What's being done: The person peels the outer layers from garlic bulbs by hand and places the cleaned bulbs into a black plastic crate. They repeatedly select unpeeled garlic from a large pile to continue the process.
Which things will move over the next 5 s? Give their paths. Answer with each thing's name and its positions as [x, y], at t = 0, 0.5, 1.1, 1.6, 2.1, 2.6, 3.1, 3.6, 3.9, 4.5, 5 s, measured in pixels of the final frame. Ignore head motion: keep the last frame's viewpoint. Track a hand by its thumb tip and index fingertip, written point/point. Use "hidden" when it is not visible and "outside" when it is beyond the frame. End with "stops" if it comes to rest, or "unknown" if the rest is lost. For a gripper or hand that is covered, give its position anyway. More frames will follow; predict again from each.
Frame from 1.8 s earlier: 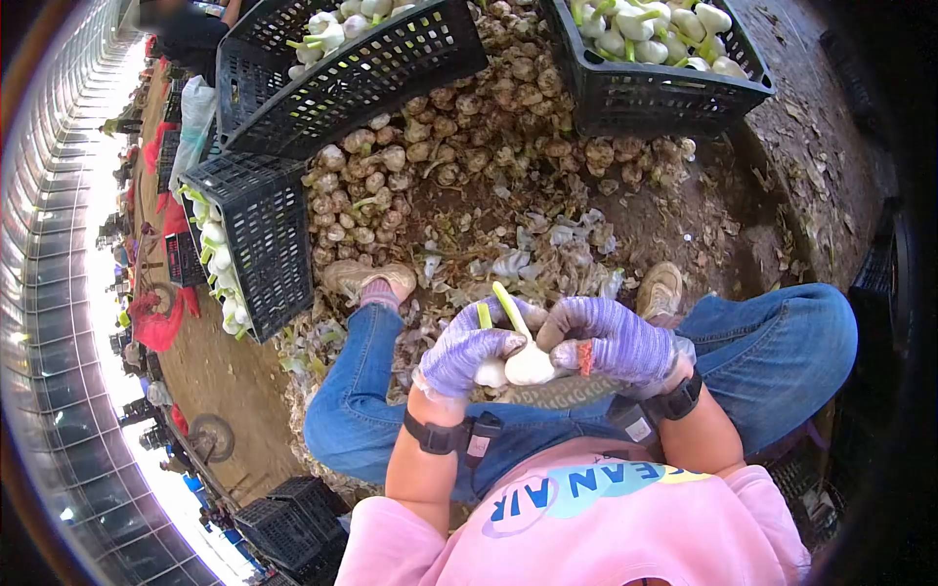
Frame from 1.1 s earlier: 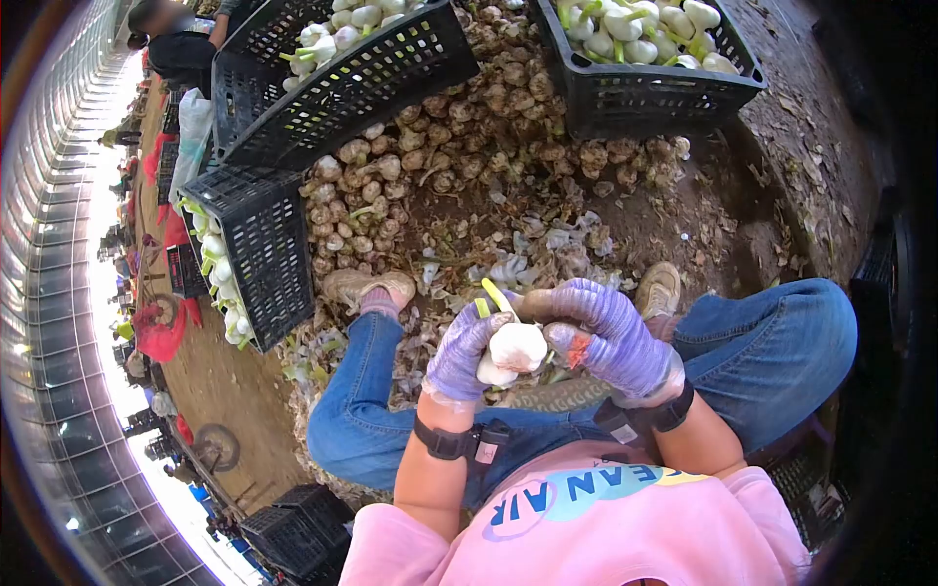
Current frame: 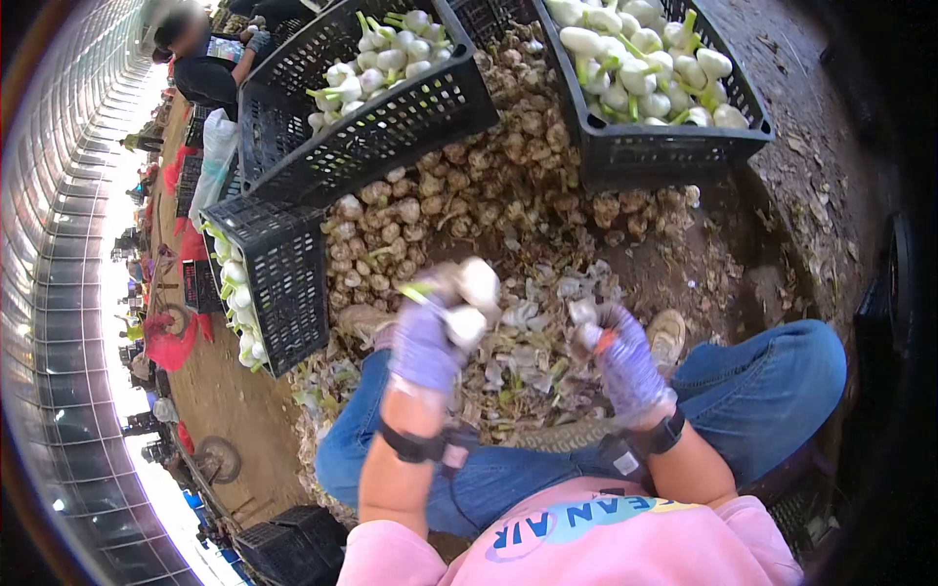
small garlic bulb with green stem: hidden hidden [557, 261] [548, 370] [531, 380] [529, 383] [515, 353] [526, 359] [498, 307] hidden hidden
left hand: [454, 278]/[452, 268] [494, 209]/[483, 199] [559, 262]/[554, 247] [558, 401]/[536, 344] [528, 398]/[530, 356] [502, 354]/[518, 346] [494, 362]/[495, 329] [493, 362]/[505, 330] [467, 300]/[484, 291] [467, 210]/[459, 191] [481, 239]/[461, 216]
right hand: [583, 329]/[578, 318] [569, 317]/[558, 313] [582, 309]/[588, 290] [566, 360]/[557, 341] [563, 373]/[554, 363] [573, 376]/[544, 357] [621, 332]/[574, 333] [542, 389]/[540, 359] [533, 388]/[530, 385] [550, 339]/[553, 335] [552, 345]/[558, 337]

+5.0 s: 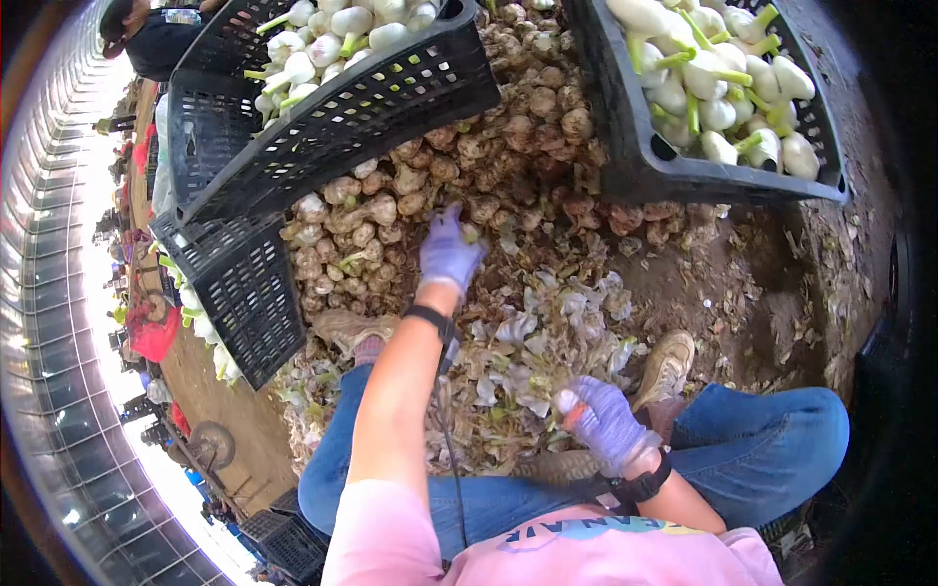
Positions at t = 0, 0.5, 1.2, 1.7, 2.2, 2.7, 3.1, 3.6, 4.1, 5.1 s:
small garlic bulb with green stem: hidden [515, 490] [506, 513] [492, 504] [476, 492] [515, 493] [156, 156] hidden hidden hidden
garlic bulb with long pale stem: [463, 233] [545, 464] [532, 480] [527, 476] [489, 454] [545, 461] [136, 236] hidden hidden hidden
garlic bulb with long yellow-green stem: hidden hidden hidden hidden hidden hidden hidden hidden [512, 289] [521, 475]
left hand: [473, 249]/[449, 218] [560, 492]/[530, 457] [485, 483]/[540, 450] [525, 489]/[530, 440] [463, 478]/[455, 422] [513, 466]/[527, 433] [118, 357]/[160, 278] [427, 191]/[390, 175] [531, 307]/[507, 265] [489, 462]/[543, 437]
right hand: [558, 410]/[564, 394] [572, 465]/[569, 434] [564, 496]/[559, 479] [584, 486]/[559, 455] [652, 478]/[664, 430] [593, 457]/[594, 444] [576, 445]/[582, 429] [571, 388]/[571, 363] [584, 397]/[581, 381] [559, 490]/[558, 471]

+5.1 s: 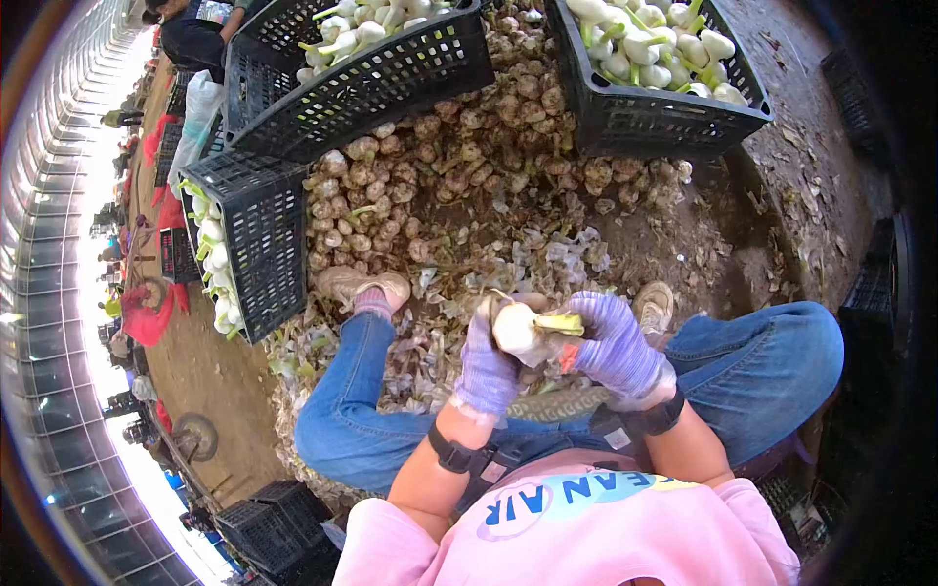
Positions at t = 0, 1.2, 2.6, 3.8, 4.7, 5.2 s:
garlic bulb with long yellow-green stem: [516, 328] [528, 317] [546, 306] [518, 356] hidden hidden
round garlic bulb with short stem: [419, 251] [419, 251] [419, 251] [419, 251] [419, 251] [440, 238]
left hand: [486, 305]/[533, 298] [509, 323]/[512, 291] [556, 339]/[533, 282] [516, 328]/[524, 317] [378, 188]/[370, 183] [444, 252]/[430, 231]
right hand: [554, 336]/[550, 324] [579, 304]/[572, 290] [607, 285]/[602, 261] [546, 357]/[537, 335] [543, 311]/[533, 298] [534, 296]/[530, 287]

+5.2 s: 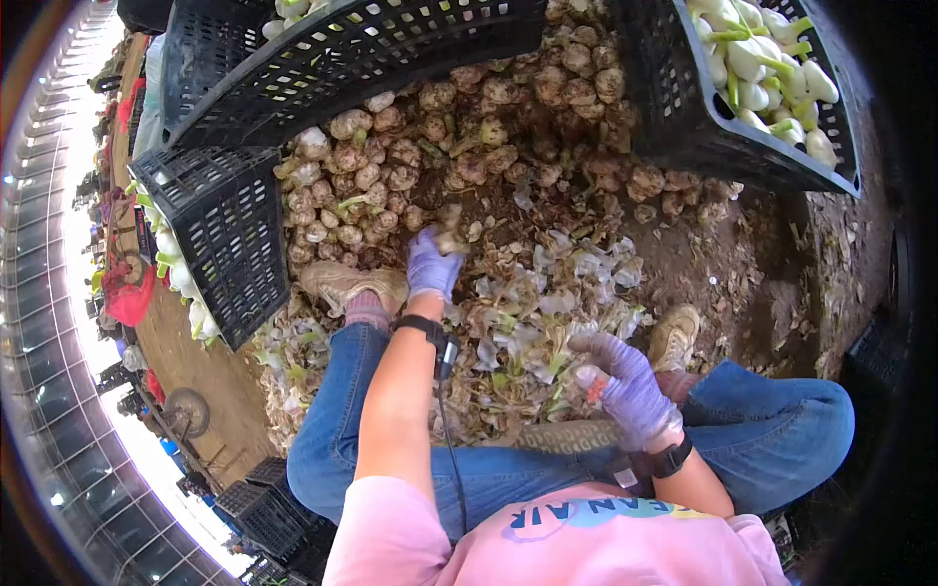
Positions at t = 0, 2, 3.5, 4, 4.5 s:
round garlic bulb with short stem: [448, 239] [535, 421] hidden hidden hidden
purple-streaked garlic bulb: hidden hidden [599, 340] [593, 472] [594, 445]
left hand: [454, 256]/[437, 229] [481, 418]/[498, 372] [613, 378]/[591, 303] [607, 510]/[594, 431] [566, 461]/[581, 398]
right hand: [581, 372]/[573, 348] [750, 452]/[751, 391] [640, 367]/[635, 325] [634, 476]/[622, 445] [641, 448]/[631, 414]

